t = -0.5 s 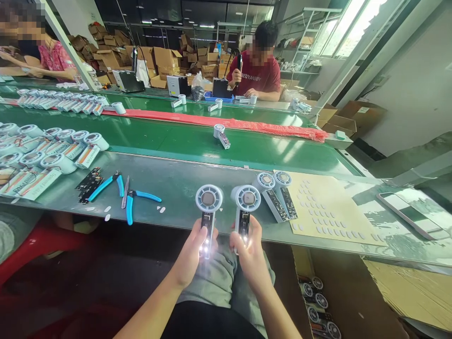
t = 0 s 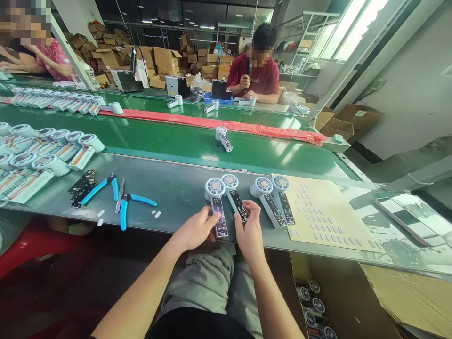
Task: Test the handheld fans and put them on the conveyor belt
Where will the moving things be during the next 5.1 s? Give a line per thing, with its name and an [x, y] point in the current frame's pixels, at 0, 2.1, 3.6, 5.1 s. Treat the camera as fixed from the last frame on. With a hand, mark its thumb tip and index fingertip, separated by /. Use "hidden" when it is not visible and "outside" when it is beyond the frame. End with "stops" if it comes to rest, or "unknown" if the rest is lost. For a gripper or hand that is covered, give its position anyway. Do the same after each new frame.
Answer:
light blue handheld fan: [218, 204] [245, 118] stops
light blue handheld fan: [235, 197] [252, 120] stops
light blue handheld fan: [223, 138] [221, 138] [226, 198] [226, 198]
left hand: [220, 213]/[219, 219] [200, 200]/[204, 200] [282, 225]/[279, 205] [275, 214]/[279, 206]
right hand: [239, 213]/[242, 204] [226, 161]/[227, 157] [290, 213]/[285, 202] [292, 213]/[286, 201]

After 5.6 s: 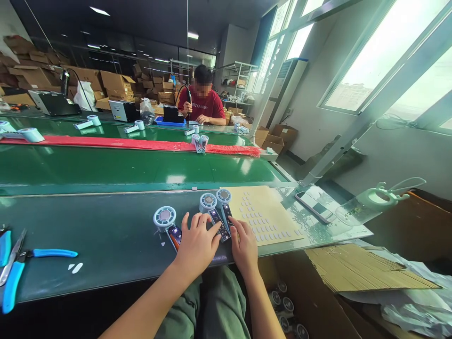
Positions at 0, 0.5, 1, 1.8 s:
light blue handheld fan: [169, 227] [159, 223] [145, 230] [145, 230]
left hand: [216, 233]/[221, 224] [177, 252]/[184, 249] [219, 236]/[221, 221] [220, 241]/[220, 222]

